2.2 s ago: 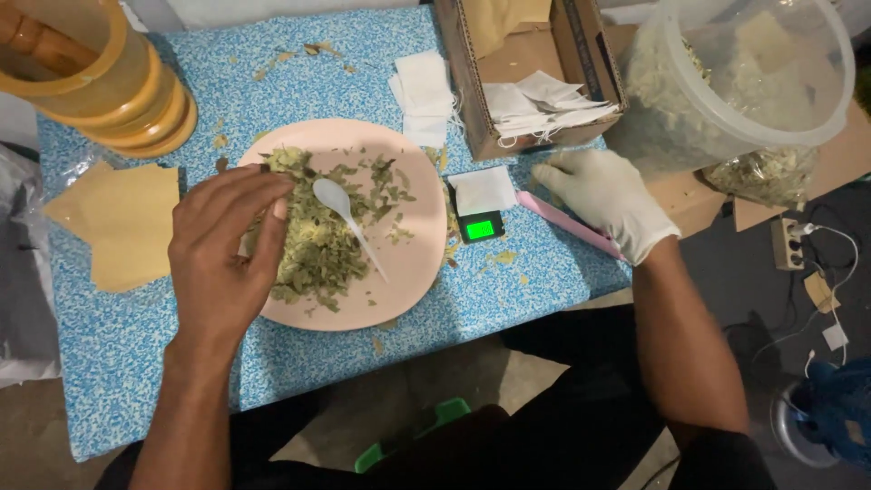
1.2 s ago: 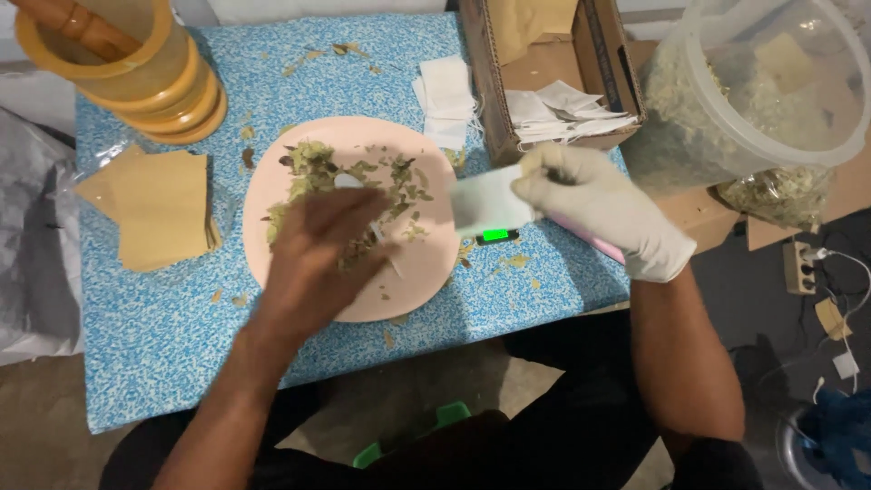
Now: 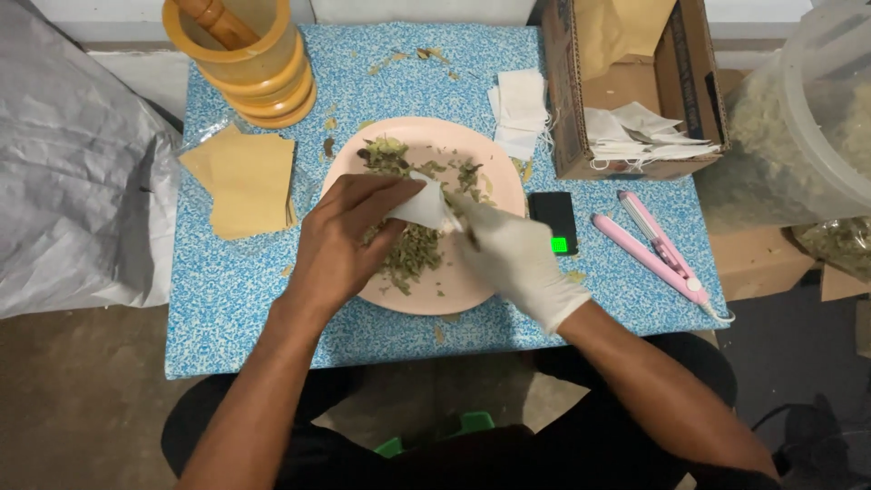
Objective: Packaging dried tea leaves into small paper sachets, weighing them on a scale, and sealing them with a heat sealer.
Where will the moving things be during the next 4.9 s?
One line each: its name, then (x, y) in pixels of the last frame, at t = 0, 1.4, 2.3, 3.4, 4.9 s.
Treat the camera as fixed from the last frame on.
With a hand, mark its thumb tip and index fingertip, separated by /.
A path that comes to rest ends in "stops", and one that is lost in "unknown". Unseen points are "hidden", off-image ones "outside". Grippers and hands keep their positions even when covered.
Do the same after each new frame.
white paper tea sachet: (423, 203) (416, 223) (412, 229) (425, 204) (419, 210)
white plastic spoon: hidden (494, 187) (485, 216) (478, 211) (472, 212)
left hand: (398, 215)/(416, 183) (412, 226)/(375, 261) (384, 188)/(415, 165) (407, 218)/(412, 168) (391, 203)/(395, 182)
right hand: (461, 231)/(461, 196) (579, 198)/(542, 173) (530, 221)/(498, 206) (518, 212)/(494, 207) (523, 209)/(503, 207)

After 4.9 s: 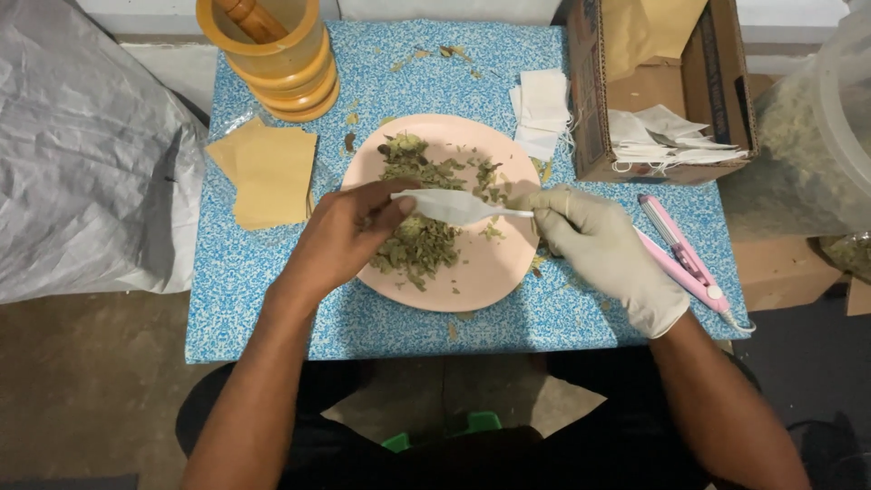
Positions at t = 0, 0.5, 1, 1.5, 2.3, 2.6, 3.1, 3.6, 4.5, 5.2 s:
white paper tea sachet: (438, 206) (436, 202) (405, 195) (419, 201) (438, 226) (423, 207) (416, 184) (481, 220) (581, 212) (584, 216)
white plastic spoon: (490, 210) (495, 208) (499, 205) (491, 197) (485, 231) (492, 213) (493, 222) (493, 226) (493, 234) (493, 234)
left hand: (411, 198)/(414, 177) (404, 209)/(418, 177) (379, 200)/(394, 168) (402, 206)/(408, 181) (419, 226)/(428, 201) (407, 214)/(411, 189) (394, 192)/(393, 161) (459, 238)/(460, 200) (421, 203)/(412, 135) (391, 183)/(387, 127)
right hand: (541, 209)/(521, 206) (553, 216)/(529, 213) (553, 209)/(529, 195) (550, 213)/(523, 195) (528, 229)/(504, 231) (546, 219)/(525, 214) (520, 239)/(502, 222) (501, 251)/(510, 175) (597, 208)/(598, 186) (662, 184)/(649, 169)

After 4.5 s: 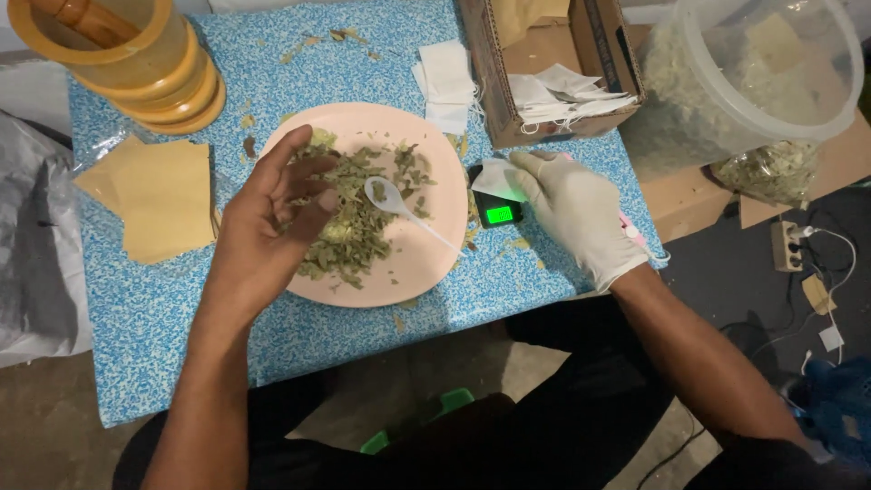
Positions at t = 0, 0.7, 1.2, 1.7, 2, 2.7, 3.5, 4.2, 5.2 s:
white paper tea sachet: (499, 180) (504, 183) (504, 183) (504, 183) (501, 183) (452, 206) (379, 187) (393, 200) (296, 154)
left hand: (329, 199)/(305, 129) (293, 184)/(274, 124) (277, 171)/(262, 127) (281, 171)/(272, 132) (287, 176)/(287, 138) (406, 235)/(393, 178) (375, 199)/(374, 192) (381, 208)/(381, 187) (286, 167)/(290, 158)
right hand: (513, 174)/(511, 152) (566, 140)/(553, 127) (565, 151)/(557, 143) (546, 172)/(545, 156) (517, 185)/(530, 175) (482, 205)/(481, 198) (408, 193)/(399, 161) (426, 137)/(388, 113) (562, 181)/(587, 135)

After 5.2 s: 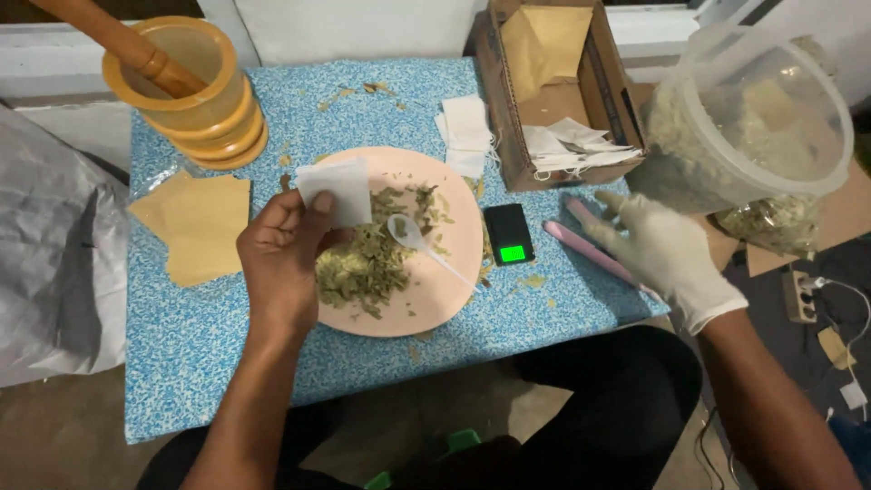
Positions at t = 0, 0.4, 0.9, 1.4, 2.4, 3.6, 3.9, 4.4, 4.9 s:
white paper tea sachet: (336, 192) (352, 195) (378, 211) (400, 227) (409, 229) (409, 229) (409, 229) (405, 233) (406, 235)
pink heat sealer: (603, 249) (593, 243) (593, 223) (425, 218) (423, 202) (424, 202) (422, 202) (419, 212) (418, 214)
left hand: (327, 203)/(330, 195) (340, 208)/(344, 197) (360, 213)/(366, 205) (386, 234)/(395, 219) (392, 234)/(396, 208) (393, 233)/(401, 215) (393, 231)/(401, 214) (397, 234)/(395, 199) (392, 235)/(390, 202)
right hand: (574, 224)/(597, 182) (580, 256)/(602, 215) (595, 245)/(595, 201) (447, 243)/(435, 205) (440, 235)/(426, 190) (440, 229)/(423, 186) (441, 229)/(424, 188) (433, 243)/(420, 196) (431, 248)/(415, 197)

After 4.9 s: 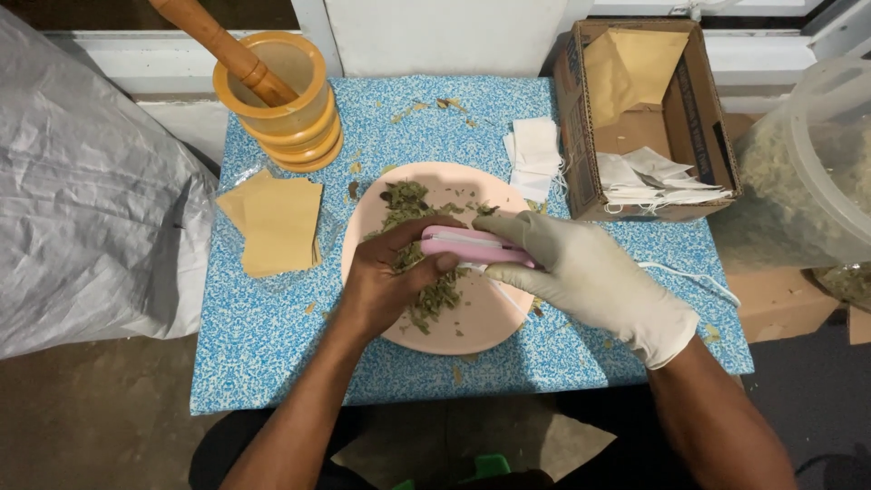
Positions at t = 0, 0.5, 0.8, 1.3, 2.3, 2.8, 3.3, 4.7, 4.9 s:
white paper tea sachet: (467, 260) (463, 259) (460, 260) (432, 252) (432, 256) (432, 256) hidden (459, 246) (459, 248)
pink heat sealer: (487, 248) (482, 242) (479, 242) (471, 253) (470, 253) (470, 254) (468, 261) (487, 231) (486, 229)
left hand: (453, 259)/(454, 225) (448, 254)/(449, 219) (447, 252)/(451, 220) (460, 253)/(441, 233) (458, 254)/(438, 233) (456, 251)/(438, 231) (446, 245)/(437, 239) (441, 239)/(450, 236) (434, 235)/(444, 236)
right hand: (490, 276)/(480, 221) (487, 269)/(483, 218) (481, 268)/(477, 216) (457, 265)/(474, 239) (452, 266)/(490, 254) (455, 264)/(490, 255) (460, 275)/(466, 244) (481, 242)/(477, 233) (489, 242)/(484, 243)

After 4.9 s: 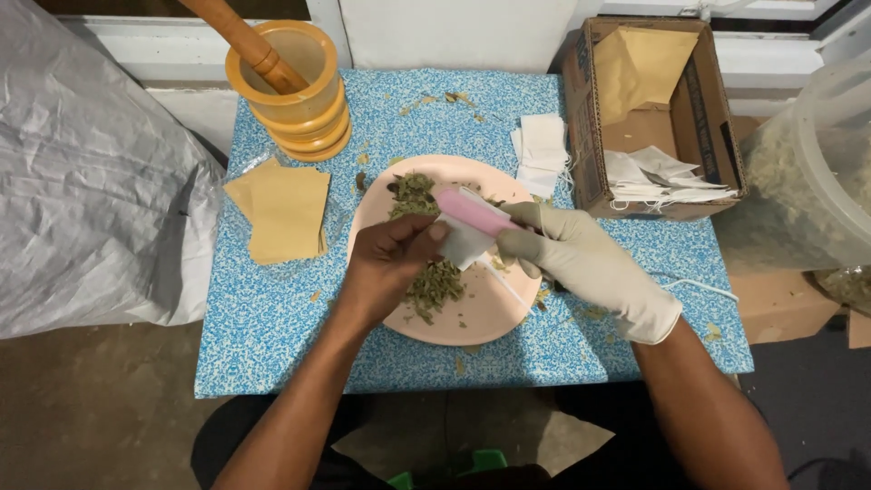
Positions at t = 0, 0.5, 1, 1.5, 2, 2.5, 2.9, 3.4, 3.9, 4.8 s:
right hand: (495, 233)/(490, 235) (505, 231)/(495, 242) (507, 231)/(503, 247) (505, 230)/(499, 241) (489, 236)/(487, 230) (484, 238)/(485, 213) (487, 240)/(491, 206) (488, 239)/(494, 201) stops

